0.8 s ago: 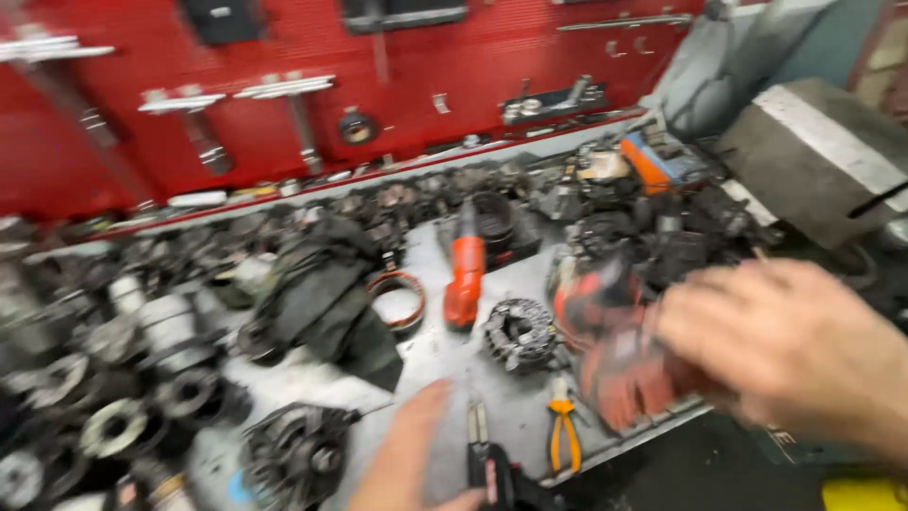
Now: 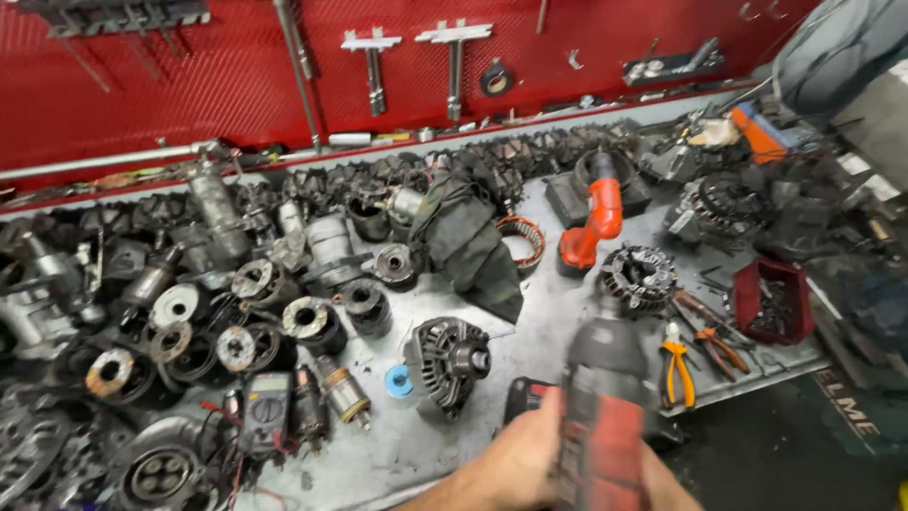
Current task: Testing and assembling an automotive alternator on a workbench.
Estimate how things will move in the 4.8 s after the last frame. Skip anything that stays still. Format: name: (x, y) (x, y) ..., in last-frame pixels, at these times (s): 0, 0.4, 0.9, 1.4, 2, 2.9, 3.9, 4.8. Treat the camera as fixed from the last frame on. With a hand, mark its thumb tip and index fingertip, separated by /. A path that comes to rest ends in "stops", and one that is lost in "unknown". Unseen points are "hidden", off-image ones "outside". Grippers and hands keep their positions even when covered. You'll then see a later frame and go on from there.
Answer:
red and black cordless impact wrench: (603, 419) (613, 421) (624, 424) (577, 428) (564, 434) (571, 438) (528, 462) (517, 479)
grey alternator with black pulley: (447, 363) (447, 363) (447, 363) (413, 379) (411, 385) (413, 381) (407, 385) (418, 380)
left hand: (580, 444)/(584, 415) outside/(605, 435) (423, 406)/(398, 345) (420, 395)/(414, 359) (420, 387)/(425, 362) (419, 388)/(426, 361) (367, 432)/(418, 357) (377, 408)/(426, 356)

